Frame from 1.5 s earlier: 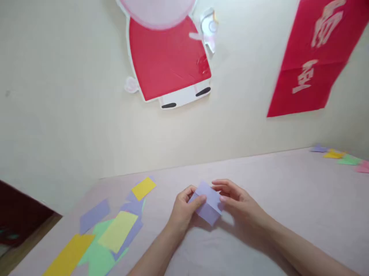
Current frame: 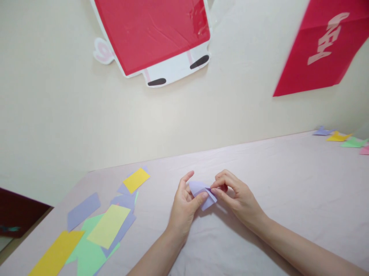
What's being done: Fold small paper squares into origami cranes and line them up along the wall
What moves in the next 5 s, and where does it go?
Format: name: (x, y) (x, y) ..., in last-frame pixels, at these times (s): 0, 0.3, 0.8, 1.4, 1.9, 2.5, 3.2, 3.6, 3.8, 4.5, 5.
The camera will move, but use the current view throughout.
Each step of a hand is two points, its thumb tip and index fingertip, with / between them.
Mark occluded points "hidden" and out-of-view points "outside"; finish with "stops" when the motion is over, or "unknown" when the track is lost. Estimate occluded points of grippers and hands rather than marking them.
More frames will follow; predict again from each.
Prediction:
lavender folded origami paper: (203, 193) (200, 186) (202, 186) (204, 180) (211, 188) (210, 199) (208, 190) (213, 192) (219, 189) (215, 210) (211, 212)
left hand: (208, 191)/(192, 173) (206, 188)/(193, 174) (204, 188)/(192, 180) (205, 189)/(207, 196) (206, 195)/(211, 197) (208, 193)/(211, 201) (213, 194)/(212, 202) (213, 198)/(213, 207) (217, 204)/(217, 214) (207, 239)/(216, 220) (206, 239)/(215, 229)
right hand: (212, 187)/(214, 193) (210, 191)/(209, 193) (214, 186)/(218, 193) (213, 193)/(208, 194) (214, 191)/(209, 193) (210, 194)/(214, 200) (210, 188)/(215, 192) (210, 188)/(212, 194) (216, 181)/(217, 187) (228, 201)/(217, 206) (215, 210)/(218, 215)

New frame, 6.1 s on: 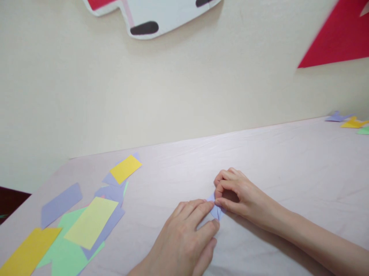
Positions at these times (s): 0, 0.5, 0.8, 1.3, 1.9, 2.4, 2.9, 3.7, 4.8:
left hand: (208, 233)/(222, 228) (211, 237)/(222, 229) (219, 247)/(225, 222) (217, 246)/(224, 221) (219, 247)/(225, 223) (218, 250)/(221, 227) (220, 252)/(222, 226) (218, 253)/(223, 228) (213, 253)/(222, 212)
right hand: (214, 200)/(219, 204) (215, 199)/(219, 204) (216, 199)/(219, 203) (218, 194)/(218, 195) (225, 209)/(218, 196) (218, 198)/(222, 204) (223, 198)/(219, 198) (222, 203)/(216, 195) (223, 222)/(213, 196)

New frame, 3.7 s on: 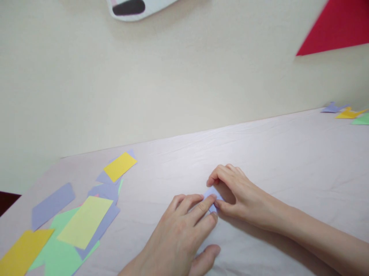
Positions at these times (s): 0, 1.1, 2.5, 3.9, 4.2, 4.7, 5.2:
lavender folded origami paper: (212, 199) (216, 202) (205, 205) stops
left hand: (214, 246)/(219, 221) (209, 247)/(218, 206) (204, 216)/(207, 216) (196, 202)/(197, 209) stops
right hand: (218, 197)/(212, 189) (219, 216)/(209, 191) (214, 208)/(207, 208) (214, 199)/(212, 205) (217, 198)/(209, 205) (213, 199)/(209, 207) (217, 199)/(206, 203)

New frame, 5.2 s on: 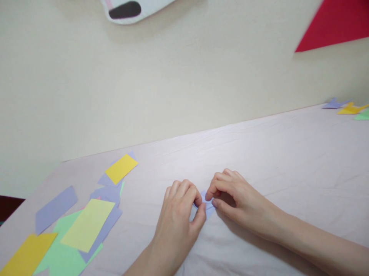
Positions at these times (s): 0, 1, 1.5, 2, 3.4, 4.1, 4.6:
left hand: (199, 202)/(201, 209) (199, 203)/(204, 207) (197, 201)/(204, 206) (196, 206)/(203, 207) (196, 208)/(204, 206) (192, 214)/(204, 198) (200, 210)/(204, 198)
right hand: (220, 199)/(209, 203) (221, 215)/(214, 219) (221, 213)/(212, 217) (219, 214)/(208, 215) (225, 202)/(206, 190) (225, 205)/(206, 195) (222, 190)/(208, 188)

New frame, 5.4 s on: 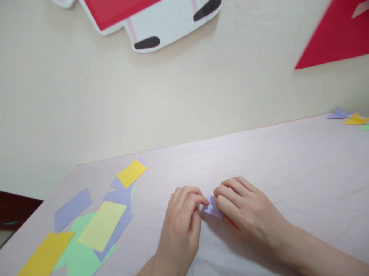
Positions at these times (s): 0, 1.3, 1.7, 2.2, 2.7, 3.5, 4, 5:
lavender folded origami paper: (213, 207) (213, 213) (210, 215) (208, 215) (208, 215) (211, 214) stops
left hand: (193, 208)/(209, 208) (203, 236)/(214, 228) (205, 236)/(213, 228) (211, 240)/(217, 226) (211, 239)/(216, 226) (212, 238)/(219, 223) (211, 239)/(216, 231) (207, 239)/(213, 235)
right hand: (224, 204)/(218, 214) (222, 217)/(222, 224) (218, 208)/(220, 214) (219, 208)/(219, 213) (217, 207)/(218, 213) (221, 212)/(213, 209) (228, 208)/(211, 209) (227, 206)/(211, 199)

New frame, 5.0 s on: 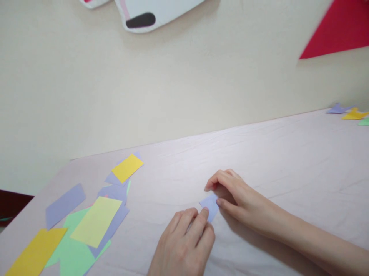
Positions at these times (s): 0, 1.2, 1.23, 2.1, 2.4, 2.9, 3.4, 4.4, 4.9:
lavender folded origami paper: (210, 207) (212, 216) stops
left hand: (207, 233)/(212, 228) (209, 223)/(210, 230) (209, 222)/(210, 229) (202, 215)/(204, 221) (202, 214)/(204, 221) (199, 217)/(206, 216) stops
right hand: (226, 200)/(210, 193) (218, 209)/(211, 214) (218, 211)/(212, 216) (219, 209)/(218, 216) (220, 210)/(220, 217) (222, 211)/(213, 215) (224, 207)/(213, 216) (221, 211)/(212, 212) (230, 215)/(210, 212)

